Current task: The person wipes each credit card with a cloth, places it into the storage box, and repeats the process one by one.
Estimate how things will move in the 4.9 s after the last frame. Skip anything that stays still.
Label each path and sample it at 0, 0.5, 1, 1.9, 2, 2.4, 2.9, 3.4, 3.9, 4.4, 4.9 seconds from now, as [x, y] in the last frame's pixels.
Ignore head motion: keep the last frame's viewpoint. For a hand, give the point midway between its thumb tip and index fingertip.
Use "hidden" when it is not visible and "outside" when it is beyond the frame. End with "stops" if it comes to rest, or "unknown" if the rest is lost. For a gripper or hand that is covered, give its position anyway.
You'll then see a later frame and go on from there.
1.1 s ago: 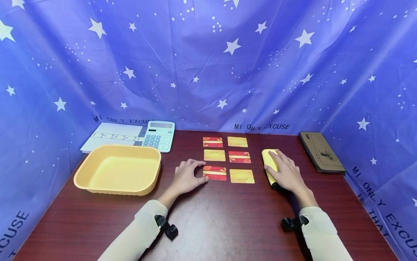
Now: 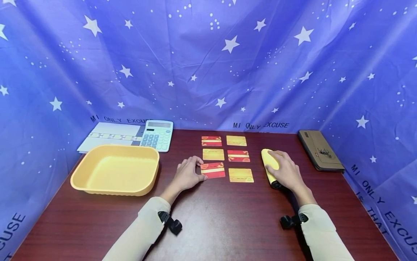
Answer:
yellow and black cloth: [272, 167] [271, 165] [254, 158] [222, 162] [220, 162] [217, 164] [227, 159] [239, 154] [242, 153] stops
red credit card: [213, 170] [211, 160] [211, 151] [212, 151] [213, 151] [213, 152] [214, 151] [213, 146] [212, 143] stops
left hand: [208, 171] [204, 160] [204, 149] [208, 148] [208, 148] [208, 148] [208, 149] [203, 146] stops
right hand: [272, 159] [270, 154] [253, 150] [220, 154] [218, 155] [214, 158] [225, 151] [236, 146] [241, 144] stops

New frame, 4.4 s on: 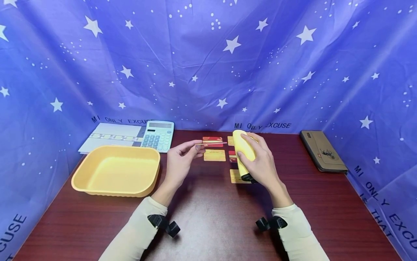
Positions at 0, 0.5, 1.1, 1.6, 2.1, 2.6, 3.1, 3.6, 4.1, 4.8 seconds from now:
yellow and black cloth: [244, 154] [244, 154] [244, 154] [236, 156] [231, 159] [223, 163] [220, 165] [228, 160] [240, 155] [246, 153]
red credit card: [212, 144] [211, 143] [211, 145] [211, 146] [214, 149] [216, 150] [217, 152] [218, 151] [216, 150] [172, 147]
left hand: [203, 144] [202, 145] [201, 143] [201, 144] [205, 146] [209, 148] [211, 149] [210, 149] [207, 147] [160, 142]
right hand: [243, 144] [242, 145] [242, 145] [235, 148] [229, 151] [221, 156] [217, 159] [225, 152] [238, 145] [244, 143]

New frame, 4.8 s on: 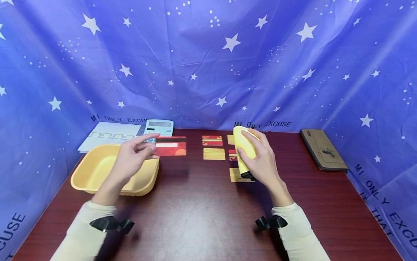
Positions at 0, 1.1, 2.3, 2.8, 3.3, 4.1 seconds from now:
yellow and black cloth: [246, 152] [250, 150] [258, 148] [261, 147] stops
red credit card: [171, 146] [133, 166] [136, 174] stops
left hand: [159, 141] [126, 158] [179, 155] [213, 159] [211, 155] [210, 155]
right hand: [244, 141] [248, 141] [257, 138] [261, 137] stops

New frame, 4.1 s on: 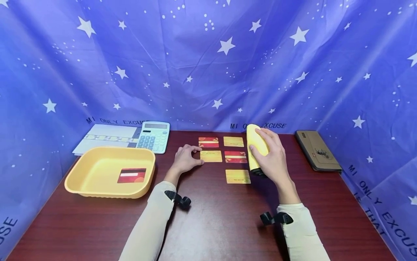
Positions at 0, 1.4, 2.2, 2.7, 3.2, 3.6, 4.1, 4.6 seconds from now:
yellow and black cloth: [257, 149] [255, 150] [251, 150] [244, 152] [236, 155] [233, 156] [224, 161] [221, 162]
yellow credit card: [211, 156] [209, 155] [210, 136] [208, 138] [210, 141] [212, 143] [215, 148] [213, 147]
left hand: [206, 157] [202, 155] [202, 135] [199, 137] [201, 138] [205, 141] [211, 145] [212, 146]
right hand: [256, 139] [254, 140] [250, 140] [243, 142] [235, 146] [231, 147] [221, 153] [218, 156]

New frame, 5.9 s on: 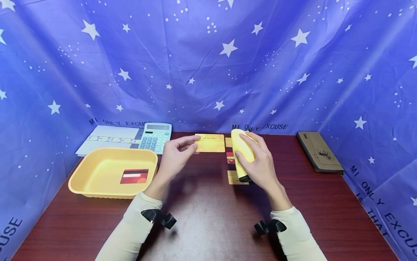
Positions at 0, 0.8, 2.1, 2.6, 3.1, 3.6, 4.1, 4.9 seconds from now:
yellow and black cloth: [243, 154] [243, 155] [240, 155] [237, 156] [234, 157] [224, 164] [226, 162] [240, 155]
yellow credit card: [210, 143] [211, 143] [212, 143] [214, 145] [217, 146] [214, 150] [216, 151] [218, 147]
left hand: [200, 142] [201, 141] [202, 140] [206, 142] [209, 144] [213, 146] [213, 147] [210, 144]
right hand: [241, 145] [241, 145] [240, 145] [236, 147] [232, 149] [221, 157] [223, 155] [238, 145]

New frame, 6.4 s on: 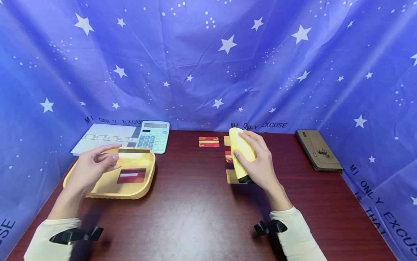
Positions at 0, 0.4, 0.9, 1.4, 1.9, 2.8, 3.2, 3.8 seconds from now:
yellow and black cloth: [242, 154] [242, 155] [242, 155] [242, 155] [248, 152] [253, 150] stops
yellow credit card: [133, 157] [130, 165] [130, 170] [132, 175] stops
left hand: [122, 151] [121, 160] [119, 163] [118, 163] [154, 161] [207, 141] stops
right hand: [240, 144] [240, 144] [240, 144] [240, 144] [246, 142] [251, 140] stops

